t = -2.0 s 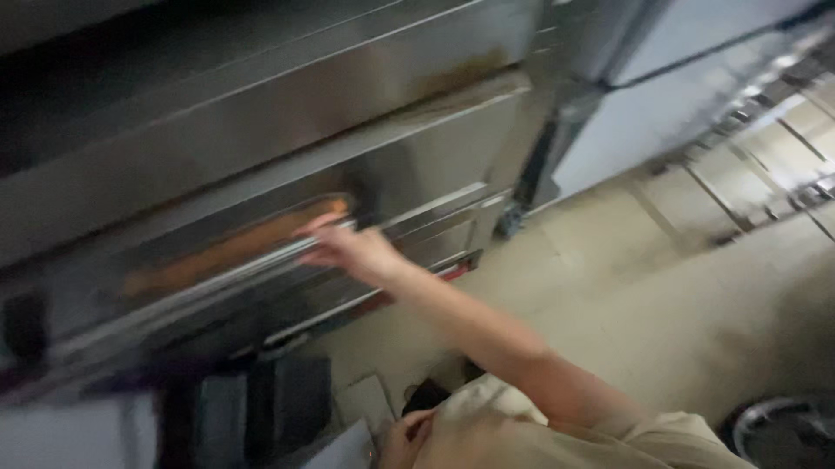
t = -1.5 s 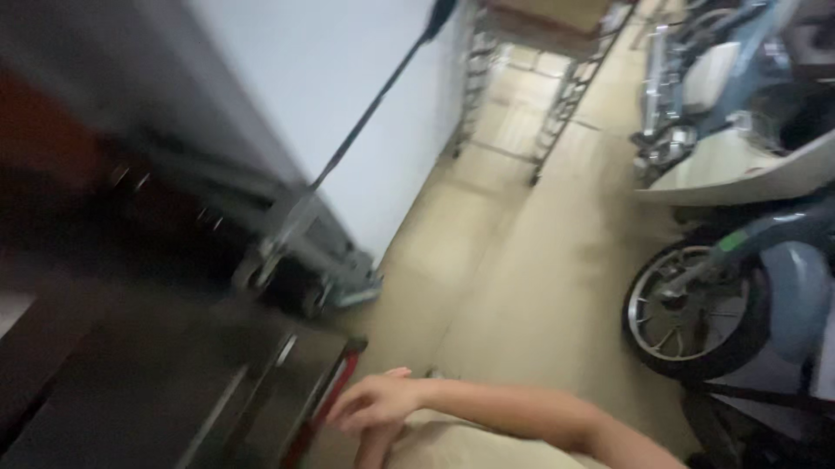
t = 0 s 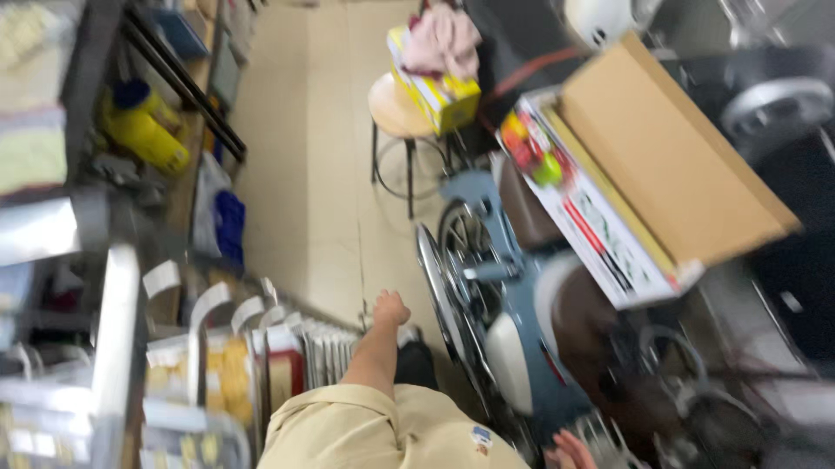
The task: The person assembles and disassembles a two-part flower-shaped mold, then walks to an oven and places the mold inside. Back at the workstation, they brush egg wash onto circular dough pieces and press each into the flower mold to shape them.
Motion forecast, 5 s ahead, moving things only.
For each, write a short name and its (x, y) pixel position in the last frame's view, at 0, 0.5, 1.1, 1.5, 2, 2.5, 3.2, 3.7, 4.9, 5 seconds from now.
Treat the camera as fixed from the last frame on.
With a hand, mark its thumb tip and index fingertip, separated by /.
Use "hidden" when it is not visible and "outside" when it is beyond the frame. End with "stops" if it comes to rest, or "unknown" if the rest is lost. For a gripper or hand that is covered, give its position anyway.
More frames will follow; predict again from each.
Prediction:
black digital kitchen timer: hidden hidden outside outside (24, 213) outside outside outside (15, 155) (16, 156)
left hand: (410, 307)/(397, 292) (314, 269)/(298, 267) (223, 235)/(193, 246) (101, 234)/(83, 251) (82, 240)/(70, 260) (96, 191)/(60, 209) (93, 186)/(48, 202) (97, 184)/(51, 202) stops
right hand: (551, 424)/(554, 407) (503, 273)/(503, 267) (322, 150)/(313, 150) (199, 153)/(186, 159) (90, 202)/(77, 209) (82, 171)/(51, 188) (81, 165)/(45, 179) (83, 164)/(45, 177) stops

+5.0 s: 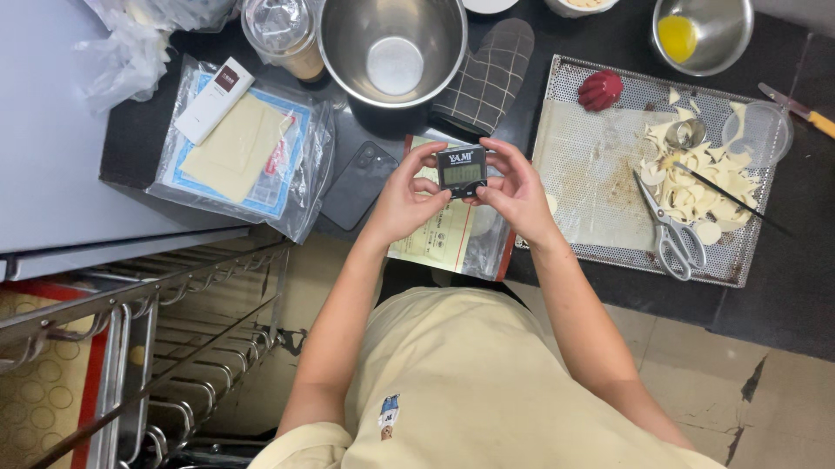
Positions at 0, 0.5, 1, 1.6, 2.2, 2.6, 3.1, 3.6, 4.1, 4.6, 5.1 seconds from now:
black digital kitchen timer: (462, 171) (421, 172) (262, 143) (272, 138) stops
long black-handled pastry brush: (729, 197) (729, 197) (729, 197) (729, 197) (729, 197) (729, 197) (729, 197) (729, 197) (712, 197) (782, 119) (759, 28)
round dough piece: (552, 203) (552, 203) (552, 203) (552, 203) (566, 197) (575, 192) (591, 193) (587, 186) (601, 184) stops
round dough piece: hidden hidden hidden hidden hidden hidden hidden (538, 194) (522, 184) (522, 178) (520, 189)
left hand: (447, 198)/(443, 143) (397, 181)/(392, 144) (230, 144)/(208, 129) (479, 216)/(483, 204) (482, 210)/(485, 205) (513, 197)/(507, 192) (544, 206)/(543, 199) (530, 190)/(529, 190) (522, 181)/(519, 176) (535, 205)/(540, 195) (534, 222)/(536, 212)
right hand: (480, 191)/(483, 139) (462, 195)/(463, 145) (547, 234)/(539, 234) (610, 253)/(626, 237) (577, 190)/(579, 174) (544, 198)/(537, 195) (553, 199)/(549, 198) (550, 188)/(550, 185) (663, 200)/(669, 190) (742, 141)/(749, 122) (700, 19)/(686, 43)

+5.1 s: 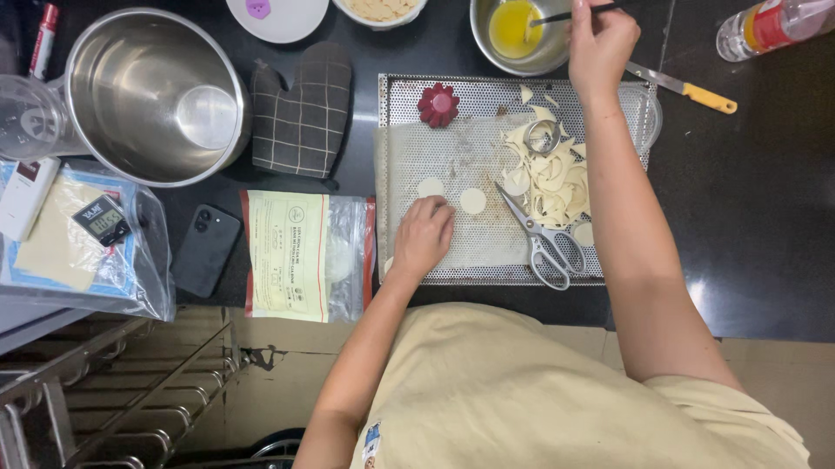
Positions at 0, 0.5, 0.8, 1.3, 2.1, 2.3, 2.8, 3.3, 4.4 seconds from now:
long black-handled pastry brush: (594, 9) (628, 15) (609, 161) (561, 205) (612, 190) (649, 104) (653, 52) (571, 202) (620, 38)
round dough piece: (431, 189) (423, 182) (409, 174) (409, 174) (409, 174) (409, 174) (409, 174) hidden (426, 191)
left hand: (450, 221)/(451, 211) (431, 208)/(437, 193) (448, 190)/(442, 188) (454, 183)/(445, 183) (460, 179)/(455, 172) (466, 179)/(462, 175) (446, 188)/(446, 184) (451, 180)/(444, 176) (427, 189)/(423, 182)
right hand: outside/(568, 7) outside (559, 139)/(555, 137) (514, 186)/(514, 182) (553, 156)/(551, 155) (612, 60)/(606, 58) (598, 18)/(594, 18) (519, 183)/(518, 180) (575, 7)/(574, 13)

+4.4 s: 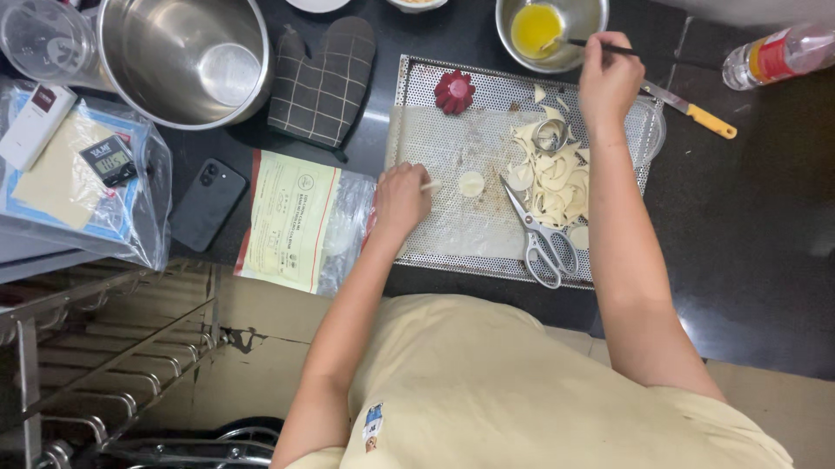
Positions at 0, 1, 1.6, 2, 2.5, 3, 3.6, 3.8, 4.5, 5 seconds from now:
long black-handled pastry brush: (633, 53) (517, 212) (527, 208) (600, 208) (637, 45) (545, 168) (524, 189) (577, 156) (657, 110) (544, 204)
round dough piece: (429, 185) (437, 197) (456, 206) (462, 209) (439, 172) (435, 181) stops
round dough piece: (394, 246) (394, 246) (394, 246) (394, 246) (394, 246) (394, 246) (394, 246) (405, 232) (444, 185) (487, 182)
left hand: (430, 186)/(427, 178) (425, 193)/(423, 186) (424, 189)/(425, 186) (453, 207)/(449, 200) (435, 196)/(437, 192) (421, 181)/(414, 178) (423, 179)/(418, 177) (403, 215)/(402, 214) (436, 195)/(434, 188) (482, 194)/(484, 183)
right hand: (593, 26)/(592, 32) (478, 206)/(477, 201) (492, 195)/(489, 193) (558, 184)/(554, 183) (601, 18)/(599, 21) (503, 155)/(500, 153) (482, 179)/(482, 176) (537, 138)/(535, 139) (626, 84)/(607, 90) (491, 195)/(494, 181)

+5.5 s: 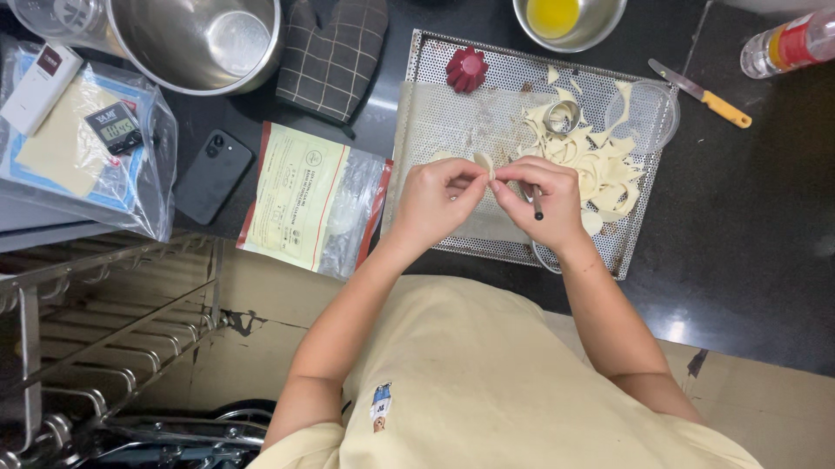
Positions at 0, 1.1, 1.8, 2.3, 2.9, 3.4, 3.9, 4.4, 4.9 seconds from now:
long black-handled pastry brush: (535, 199) (467, 181) (657, 77) (687, 29) (546, 222) (504, 234) (543, 226) (573, 246) (592, 266)
round dough piece: (485, 165) (471, 204) stops
round dough piece: (480, 164) (463, 207) (438, 199) stops
left hand: (485, 178)/(484, 171) (463, 200)/(464, 197) (434, 196)/(428, 197) (432, 201)/(424, 202) (426, 191)/(422, 190) (428, 187)/(422, 187) (427, 186)/(421, 186) (470, 202)/(461, 200) (483, 220)/(472, 215)
right hand: (495, 185)/(495, 176) (476, 198)/(485, 193) (642, 64)/(622, 78) outside/(645, 8) (502, 206)/(505, 207) (483, 212)/(485, 214) (514, 211)/(515, 213) (542, 224)/(539, 227) (564, 238)/(559, 241)

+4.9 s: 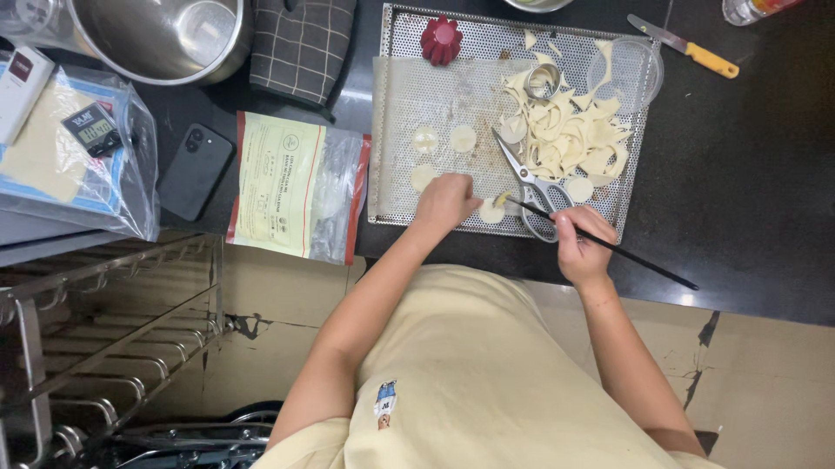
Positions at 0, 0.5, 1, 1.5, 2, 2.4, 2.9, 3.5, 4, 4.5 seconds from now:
long black-handled pastry brush: (590, 237) (553, 224) (538, 224) (530, 224) (617, 127) outside (646, 59) (557, 212) (606, 177) outside
round dough piece: (492, 210) (468, 189) (475, 184) stops
left hand: (478, 202)/(466, 198) (461, 185)/(452, 184) (456, 183)/(446, 181) (456, 184)/(447, 182) (460, 182)/(455, 178) (468, 187)/(461, 178) (458, 203)/(464, 195) (462, 179)/(457, 177) (454, 169)/(451, 169) (422, 176)/(414, 171)
right hand: (560, 211)/(554, 215) (526, 205)/(522, 206) (520, 207)/(519, 209) (514, 210)/(514, 212) (626, 121)/(617, 122) outside (638, 60)/(631, 52) (532, 205)/(530, 199) (578, 159)/(571, 154) outside

